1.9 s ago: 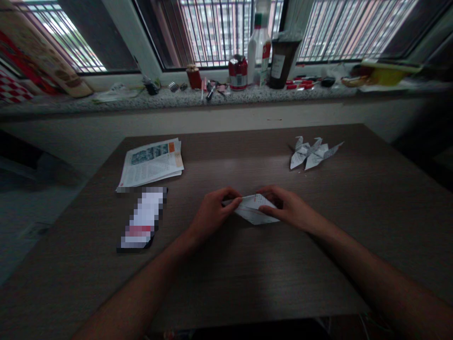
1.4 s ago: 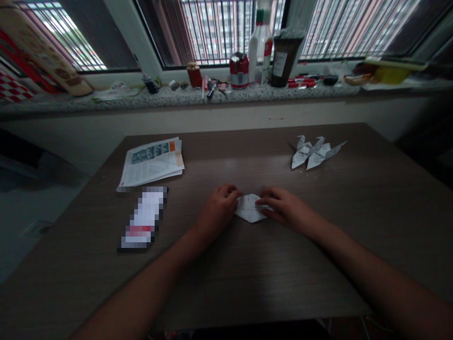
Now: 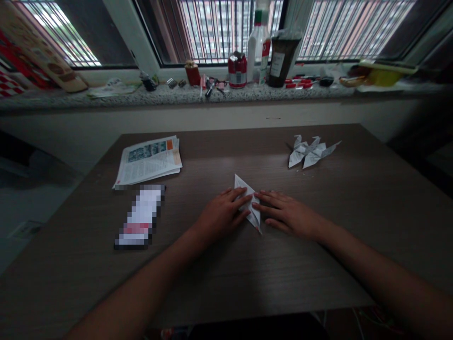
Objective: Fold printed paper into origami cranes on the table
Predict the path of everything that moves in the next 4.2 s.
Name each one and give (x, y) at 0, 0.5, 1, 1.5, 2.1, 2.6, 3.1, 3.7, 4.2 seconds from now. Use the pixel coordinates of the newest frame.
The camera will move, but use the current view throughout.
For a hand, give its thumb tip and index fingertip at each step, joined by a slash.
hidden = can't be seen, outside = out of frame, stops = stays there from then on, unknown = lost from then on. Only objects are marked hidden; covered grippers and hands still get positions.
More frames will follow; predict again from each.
partly folded printed origami paper: (249, 203) (248, 202) (249, 202) (251, 205) (254, 211) (249, 220) stops
left hand: (247, 212)/(253, 197) (253, 222)/(253, 198) (257, 232)/(254, 197) (248, 210)/(252, 197) (250, 207)/(248, 200) (251, 210)/(249, 206) (253, 213)/(252, 207) stops
right hand: (267, 222)/(252, 206) (270, 232)/(253, 217) (270, 234)/(254, 220) (270, 222)/(262, 209) (272, 204)/(266, 205) (268, 193)/(261, 189) (265, 194)/(263, 200) (269, 193)/(269, 199) (266, 195)/(263, 198)

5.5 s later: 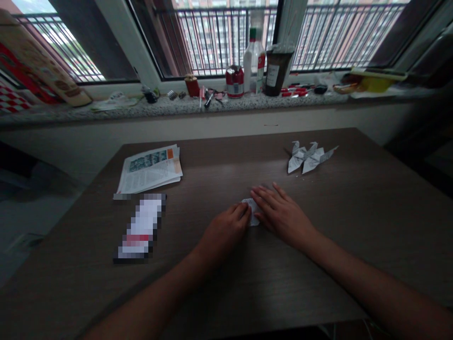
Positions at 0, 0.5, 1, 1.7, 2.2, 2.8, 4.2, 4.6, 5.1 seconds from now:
left hand: (243, 220)/(254, 212) (243, 223)/(252, 209) (244, 229)/(251, 212) (245, 243)/(252, 217) (245, 238)/(252, 216) (247, 241)/(252, 216) (246, 242)/(253, 215) (246, 243)/(252, 215) (243, 240)/(252, 216)
right hand: (258, 213)/(247, 195) (255, 218)/(246, 199) (258, 218)/(243, 199) (252, 220)/(246, 196) (260, 214)/(257, 188) (251, 221)/(242, 199) (263, 211)/(260, 187) (262, 211)/(262, 186) (265, 212)/(256, 192)

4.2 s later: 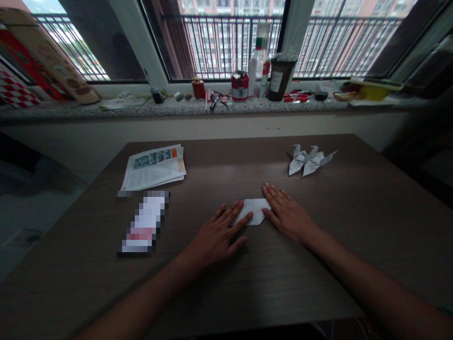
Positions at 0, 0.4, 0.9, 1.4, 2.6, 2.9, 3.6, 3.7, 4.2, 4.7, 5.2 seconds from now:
partly folded printed origami paper: (253, 211) (254, 210) (254, 210) (249, 214) (248, 215) (248, 215) (249, 214) (249, 215) (247, 216) stops
left hand: (247, 241)/(254, 214) (246, 242)/(253, 215) (244, 239)/(254, 216) (235, 229)/(244, 210) (232, 218)/(240, 214) (232, 219)/(242, 216) (240, 226)/(246, 217) (241, 228)/(247, 213) (242, 222)/(245, 206) (238, 223)/(243, 213) (238, 225)/(246, 220)
right hand: (263, 211)/(262, 187) (263, 211)/(263, 186) (266, 212)/(258, 192) (264, 220)/(254, 209) (259, 208)/(255, 203) (259, 210)/(255, 204) (258, 220)/(253, 211) (258, 217)/(252, 209) (257, 215)/(250, 209) (258, 213)/(253, 211) (262, 225)/(259, 225)

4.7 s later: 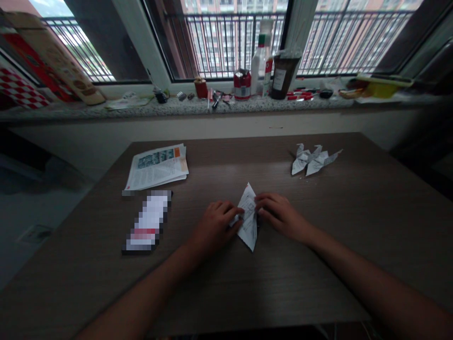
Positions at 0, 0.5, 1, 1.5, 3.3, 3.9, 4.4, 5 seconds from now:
partly folded printed origami paper: (248, 217) (251, 218) (251, 218) (251, 218) (251, 212) (250, 207) (251, 209) (257, 211)
left hand: (240, 223)/(245, 213) (240, 224)/(248, 220) (243, 233)/(251, 228) (241, 228)/(250, 218) (239, 208)/(243, 209) (240, 210)/(239, 200) (246, 212)/(239, 198) (241, 203)/(241, 196)
right hand: (260, 213)/(255, 211) (264, 225)/(261, 225) (264, 242)/(259, 239) (264, 226)/(259, 223) (256, 208)/(257, 204) (255, 211)/(259, 201) (256, 212)/(260, 206) (262, 206)/(254, 196)

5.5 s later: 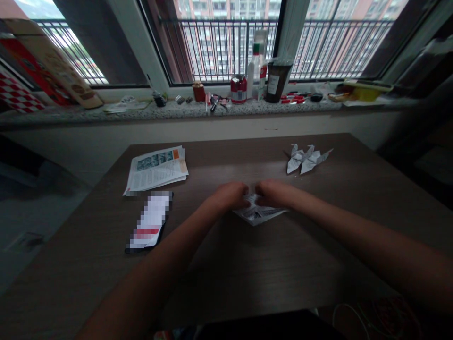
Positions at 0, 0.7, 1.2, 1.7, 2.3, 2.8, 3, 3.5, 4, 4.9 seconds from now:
partly folded printed origami paper: (256, 211) (255, 211) (255, 211) (256, 210) (254, 210) (254, 212) (256, 217) stops
left hand: (246, 206)/(244, 200) (252, 205)/(252, 202) (253, 204)/(255, 201) (247, 202)/(252, 197) (248, 205)/(251, 199) (245, 208)/(250, 204) (249, 207)/(248, 207) (249, 207)/(253, 201) (248, 209)/(252, 207) (244, 214)/(249, 209)
right hand: (260, 203)/(260, 201) (258, 203)/(257, 201) (259, 204)/(257, 201) (263, 202)/(257, 201) (261, 204)/(255, 201) (261, 207)/(257, 202) (258, 204)/(257, 205) (260, 207)/(254, 206) (260, 209)/(254, 208) (263, 213)/(256, 208)

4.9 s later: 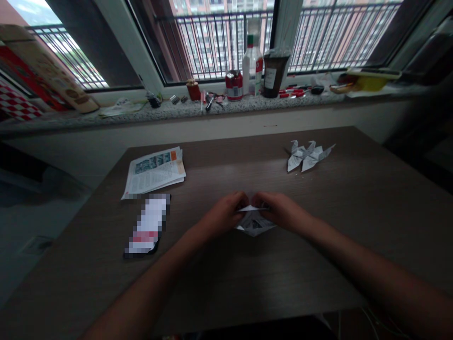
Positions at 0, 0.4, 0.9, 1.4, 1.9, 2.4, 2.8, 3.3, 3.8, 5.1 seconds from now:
partly folded printed origami paper: (253, 220) (252, 219) (254, 224) (257, 221) (257, 226) (259, 233) (260, 226) (257, 225) (240, 203) (246, 219)
left hand: (243, 215)/(248, 210) (247, 218)/(246, 210) (246, 211)/(247, 209) (240, 206)/(239, 203) (239, 206)/(241, 204) (246, 213)/(246, 216) (239, 207)/(242, 207) (240, 212)/(241, 215) (225, 201)/(225, 200) (229, 230)/(236, 228)
right hand: (263, 213)/(255, 209) (261, 215)/(255, 210) (254, 210)/(253, 209) (259, 203)/(262, 209) (256, 209)/(257, 216) (253, 214)/(256, 222) (258, 208)/(258, 215) (258, 212)/(269, 221) (275, 190)/(277, 196) (264, 217)/(263, 220)

